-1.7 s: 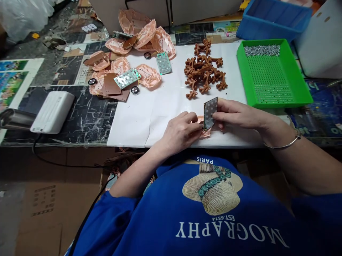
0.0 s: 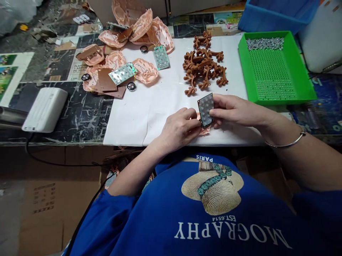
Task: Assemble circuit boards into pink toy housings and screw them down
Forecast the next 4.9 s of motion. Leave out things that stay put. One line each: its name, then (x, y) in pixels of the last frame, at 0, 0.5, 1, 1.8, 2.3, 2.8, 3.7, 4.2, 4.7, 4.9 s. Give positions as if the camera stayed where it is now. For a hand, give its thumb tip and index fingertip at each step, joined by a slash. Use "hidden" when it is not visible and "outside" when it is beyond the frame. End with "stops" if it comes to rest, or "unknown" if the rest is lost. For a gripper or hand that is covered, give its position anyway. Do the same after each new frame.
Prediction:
green circuit board: (206, 110) (208, 108) (204, 110) (196, 115) (206, 124) (205, 124) (205, 124) (210, 124) (217, 121) (225, 118)
pink toy housing: (202, 129) (202, 127) (202, 129) (191, 128) (206, 127) (204, 126) (204, 126) (209, 124) (219, 122) (227, 120)
gray electric screwdriver: (336, 65) (336, 65) (336, 65) (336, 65) (336, 65) (336, 65) hidden hidden hidden outside
left hand: (203, 127)/(201, 126) (203, 127)/(200, 127) (204, 128)/(203, 126) (183, 136)/(182, 108) (210, 136)/(195, 102) (205, 136)/(193, 101) (205, 136)/(194, 102) (209, 132)/(206, 128) (213, 128)/(211, 130) (220, 127)/(219, 129)
right hand: (207, 116)/(204, 112) (207, 113)/(205, 112) (206, 115)/(205, 113) (201, 114)/(204, 114) (210, 119)/(202, 117) (212, 128)/(201, 119) (211, 129)/(200, 120) (209, 128)/(199, 119) unknown

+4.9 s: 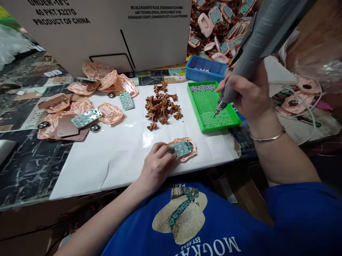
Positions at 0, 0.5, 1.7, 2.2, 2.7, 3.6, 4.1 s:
gray electric screwdriver: (259, 44) (246, 52) (243, 55) (240, 64) (224, 99) (221, 101) (218, 100)
right hand: (230, 76)/(227, 50) (219, 72)/(205, 64) (208, 80)/(218, 74) (214, 72)/(222, 66) (187, 117)/(194, 99) (185, 118)/(192, 101) (183, 122)/(192, 116)

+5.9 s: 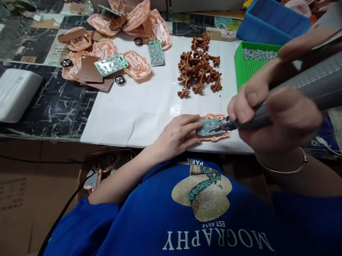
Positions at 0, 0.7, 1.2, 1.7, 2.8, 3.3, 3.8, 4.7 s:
green circuit board: (209, 127) (205, 127) (211, 127) (196, 120) (195, 123) (201, 118) (201, 121) (197, 121)
pink toy housing: (212, 129) (207, 130) (212, 129) (197, 122) (196, 127) (202, 123) (202, 122) (199, 123)
gray electric screwdriver: hidden (278, 99) (335, 72) outside stops
brown plastic antler piece: hidden hidden hidden hidden (210, 119) (221, 108) (218, 121) (214, 120)
left hand: (200, 140)/(206, 124) (200, 140)/(205, 130) (199, 140)/(203, 124) (198, 136)/(198, 118) (205, 111)/(203, 103) (216, 122)/(207, 111) (201, 128)/(204, 114) (199, 129)/(201, 110)

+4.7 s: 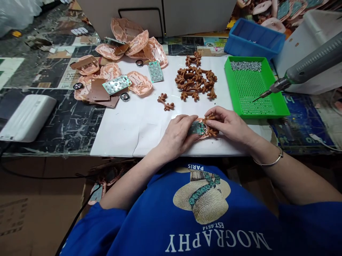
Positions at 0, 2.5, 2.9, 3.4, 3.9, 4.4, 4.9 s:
pink toy housing: (198, 129) (88, 235) hidden hidden hidden hidden hidden
white power bank: (29, 117) (29, 117) (29, 117) (29, 117) (29, 117) (29, 117) (34, 111)
left hand: (199, 135)/(199, 118) (106, 216)/(108, 210) (141, 166)/(147, 163) (126, 156)/(131, 154) (108, 184)/(114, 174) outside/(33, 169) (51, 110)/(23, 102)
right hand: (206, 123)/(206, 119) (214, 129)/(215, 124) (212, 130)/(212, 127) (212, 130)/(211, 127) (212, 131)/(212, 128) (210, 128)/(209, 128) (210, 131)/(210, 128)

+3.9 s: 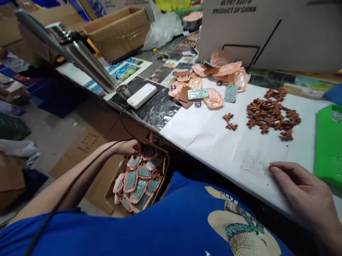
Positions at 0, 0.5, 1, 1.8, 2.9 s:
white power bank: (142, 96) (142, 96) (145, 91) (123, 92) (158, 195)
left hand: (158, 158)/(162, 153) (134, 111)/(158, 125) (153, 94)/(144, 85) (120, 78)/(131, 85) (169, 207)/(176, 193)
right hand: (272, 170)/(271, 167) (272, 166)/(268, 166) (270, 169)/(268, 166) (274, 172)/(272, 167) (193, 206)/(194, 210)

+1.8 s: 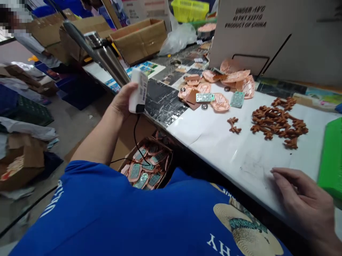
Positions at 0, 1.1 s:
white power bank: (138, 91) (158, 189)
left hand: (138, 79)/(146, 85) (168, 200)/(175, 189)
right hand: (272, 177)/(271, 172) (190, 202)/(191, 206)

